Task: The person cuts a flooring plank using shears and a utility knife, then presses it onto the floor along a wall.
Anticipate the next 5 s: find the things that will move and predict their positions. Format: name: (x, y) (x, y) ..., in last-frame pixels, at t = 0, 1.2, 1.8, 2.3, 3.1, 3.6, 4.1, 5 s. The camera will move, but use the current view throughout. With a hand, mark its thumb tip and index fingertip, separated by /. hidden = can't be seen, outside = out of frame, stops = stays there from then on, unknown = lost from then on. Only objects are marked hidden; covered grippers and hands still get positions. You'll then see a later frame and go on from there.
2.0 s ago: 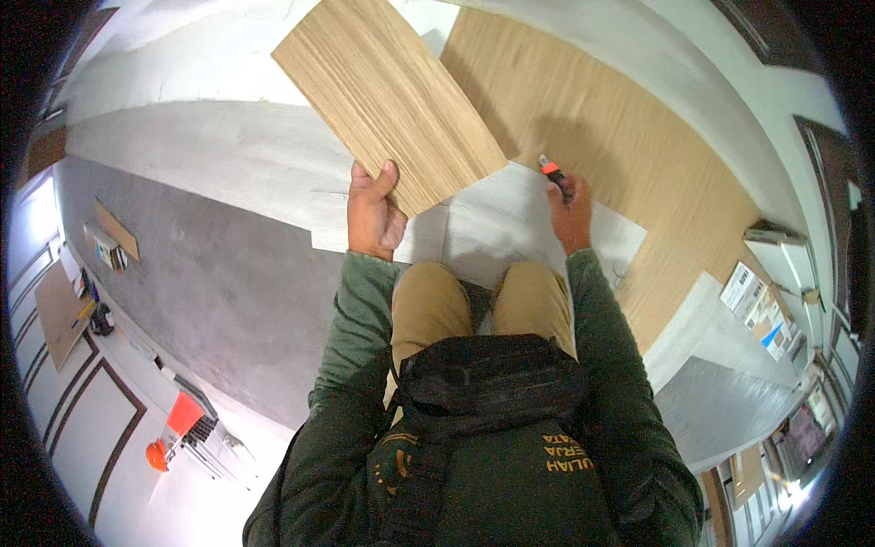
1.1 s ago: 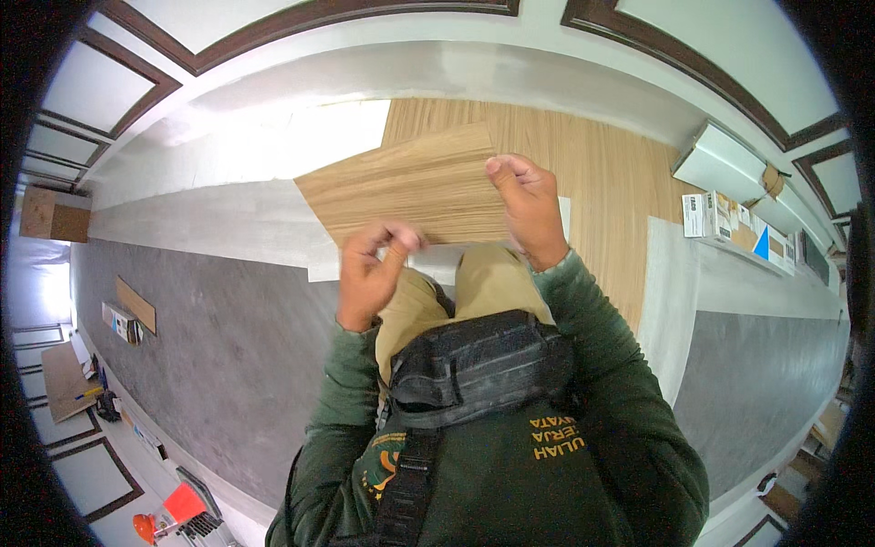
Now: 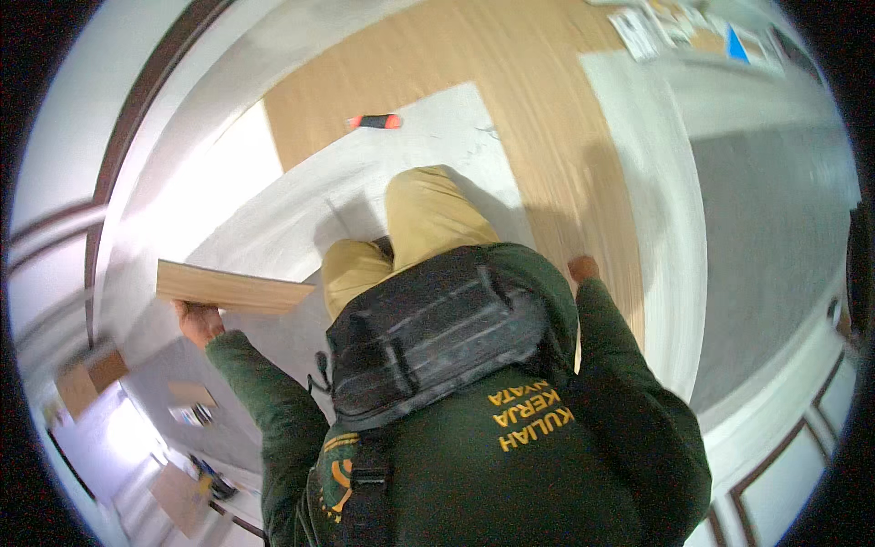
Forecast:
wood-grain flooring plank: (230, 289) (454, 333) (431, 353) (308, 359) (271, 323) (281, 303) (303, 271) (323, 276)
red-handled shears: hidden (322, 419) (322, 419) (246, 345) (250, 249) (352, 128) (388, 60) (397, 172)
left hand: (173, 295)/(178, 279) (432, 351)/(437, 356) (395, 372)/(402, 375) (246, 345)/(262, 344) (190, 274)/(218, 282) (193, 253)/(224, 264) (214, 244)/(249, 247) (261, 240)/(285, 245)
right hand: (569, 265)/(575, 266) (553, 145)/(556, 145) (524, 129)/(527, 127) (278, 286)/(242, 307) (280, 201)/(247, 180) (361, 146)/(343, 106) (396, 92)/(356, 30) (397, 199)/(385, 174)

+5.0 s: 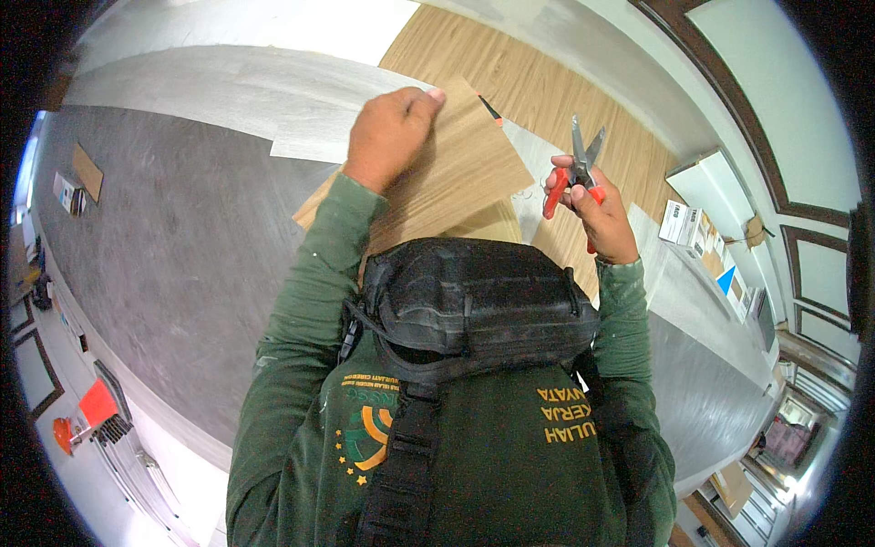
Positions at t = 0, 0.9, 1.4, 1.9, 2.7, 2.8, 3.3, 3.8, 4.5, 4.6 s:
wood-grain flooring plank: (437, 171) (428, 146) (446, 111) (436, 141) stops
red-handled shears: (580, 172) (570, 140) (554, 192) (560, 171) (582, 163) stops
left hand: (439, 92)/(425, 115) (410, 40)/(406, 70) (404, 48)/(406, 58) (386, 73)/(396, 92) (374, 76)/(387, 95) (375, 77)/(388, 95) (378, 76)/(390, 92) (386, 75)/(396, 96) stops
right hand: (572, 187)/(556, 162) (563, 144)/(537, 125) (541, 190)/(551, 193) (545, 175)/(542, 163) (568, 192)/(572, 150) (567, 191)/(572, 150) (569, 184)/(574, 147) (572, 184)/(575, 148) (571, 180)/(575, 156) (572, 179)/(576, 156)

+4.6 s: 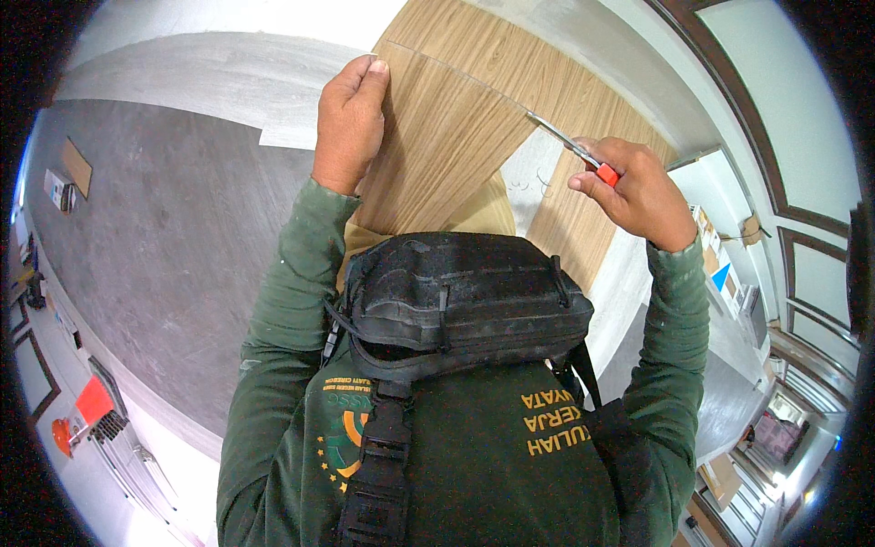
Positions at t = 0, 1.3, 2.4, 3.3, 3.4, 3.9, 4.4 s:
wood-grain flooring plank: (432, 139) (437, 147) (438, 143) (446, 148) stops
red-handled shears: (588, 157) (580, 178) (585, 168) (586, 175) (587, 178) (579, 185) (566, 183)
left hand: (380, 64)/(392, 80) (397, 67)/(408, 78) (402, 62)/(409, 76) (408, 66)/(415, 73) (411, 67)/(418, 74) stops
right hand: (576, 181)/(580, 156) (580, 206)/(577, 206) (576, 195)/(580, 172) (585, 203)/(590, 201) (586, 204)/(585, 206) (582, 213)/(578, 218) (565, 209)/(553, 197)

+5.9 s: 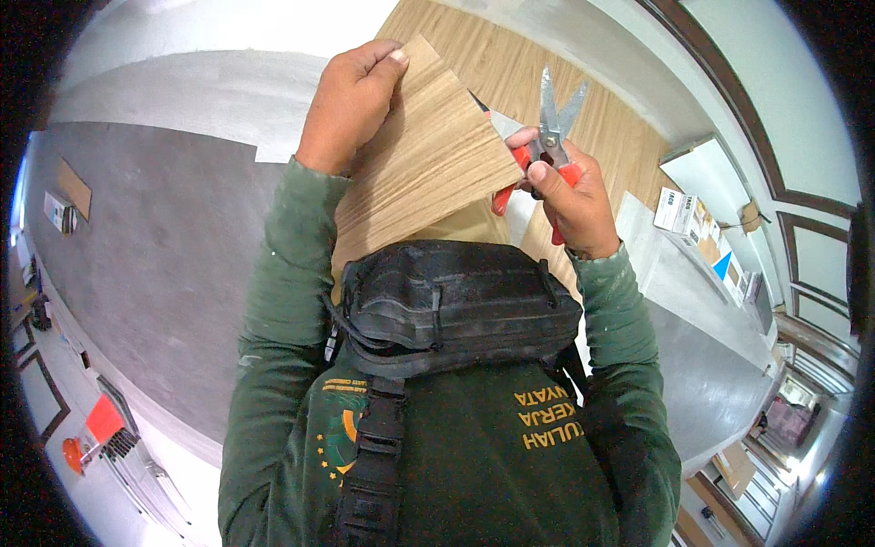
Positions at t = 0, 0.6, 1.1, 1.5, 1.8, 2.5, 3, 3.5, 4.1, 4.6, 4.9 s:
wood-grain flooring plank: (417, 153) (409, 182) (416, 170) (413, 150) (430, 143) (433, 147) (421, 140) (421, 145) (417, 149) (427, 145) (431, 147)
red-handled shears: (548, 142) (543, 164) (554, 168) (562, 203) (572, 217) (552, 203) (554, 193) (561, 203) (556, 202) (554, 207) (551, 208)
left hand: (400, 54)/(404, 61) (451, 84)/(440, 85) (476, 70)/(463, 69) (414, 37)/(409, 40) (411, 38)/(404, 44) (410, 38)/(403, 41) (367, 30)/(375, 29) (362, 36)/(372, 25) (372, 36)/(378, 32) (385, 45)/(401, 40) (390, 49)/(411, 44)
right hand: (531, 165)/(516, 139) (531, 183)/(513, 159) (548, 185)/(529, 177) (558, 217)/(539, 206) (563, 239)/(557, 214) (544, 228)/(537, 204) (546, 224)/(537, 195) (564, 235)/(537, 219) (549, 227)/(540, 222) (559, 226)/(536, 231) (559, 227)/(535, 236)

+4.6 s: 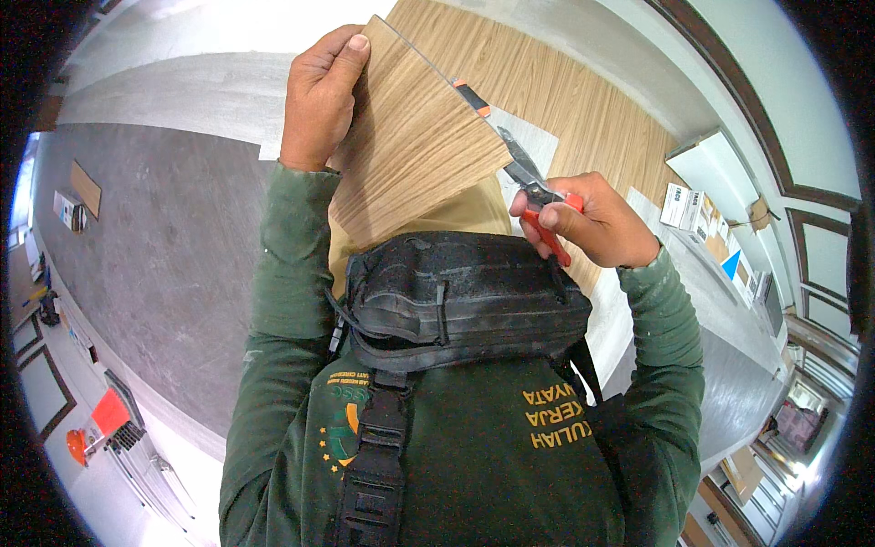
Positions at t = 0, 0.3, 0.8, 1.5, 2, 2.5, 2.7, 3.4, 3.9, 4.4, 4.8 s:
wood-grain flooring plank: (407, 134) (412, 136) (413, 138) (414, 134) (446, 123) (406, 126) (403, 128) (400, 134) (394, 136) (397, 135) (403, 140)
red-handled shears: (536, 191) (534, 192) (530, 191) (524, 178) (529, 169) (530, 156) (522, 142) (523, 162) (509, 178) (521, 159) (522, 162)
left hand: (360, 39)/(379, 34) (367, 43)/(390, 38) (377, 43)/(396, 42) (466, 172)/(439, 84) (441, 163)/(445, 87) (449, 148)/(445, 85) (444, 154)/(444, 85) (457, 147)/(449, 90) (457, 140)/(447, 85) (461, 142)/(453, 88) (467, 142)/(463, 91)
right hand: (539, 209)/(521, 218) (538, 210)/(521, 223) (533, 211)/(518, 228) (519, 195)/(538, 225) (526, 186)/(514, 191) (518, 171)/(517, 154) (504, 164)/(505, 145) (512, 175)/(507, 170) (502, 194)/(495, 181) (508, 180)/(524, 170) (507, 180)/(531, 185)

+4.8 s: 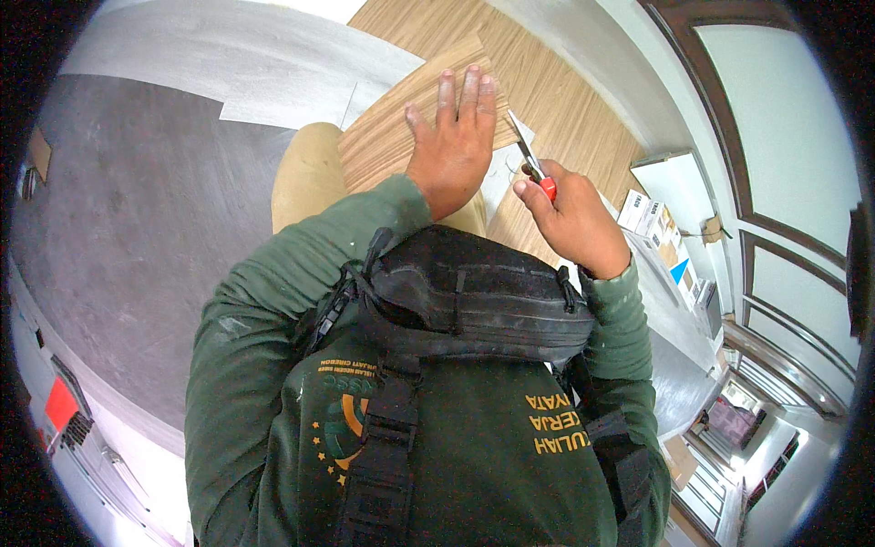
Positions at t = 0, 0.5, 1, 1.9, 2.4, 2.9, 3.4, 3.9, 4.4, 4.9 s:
red-handled shears: (535, 167) (537, 167) (529, 162) (524, 160) (530, 156) (525, 158) (526, 157) (524, 154) (518, 153) (518, 146)
left hand: (475, 133)/(484, 81) (478, 134)/(488, 83) (471, 134)/(487, 80) (471, 131)/(478, 77) (475, 135)/(486, 84) (471, 135)/(484, 83) (472, 136)/(488, 85) (465, 141)/(490, 89) (456, 135)/(480, 82) (467, 133)/(482, 82)
right hand: (521, 183)/(537, 190) (522, 179)/(530, 196) (522, 173)/(525, 205) (523, 165)/(508, 189) (522, 168)/(527, 198) (524, 165)/(510, 187) (523, 163)/(515, 191) (525, 161)/(514, 189) (525, 154)/(501, 177) (515, 154)/(507, 182)

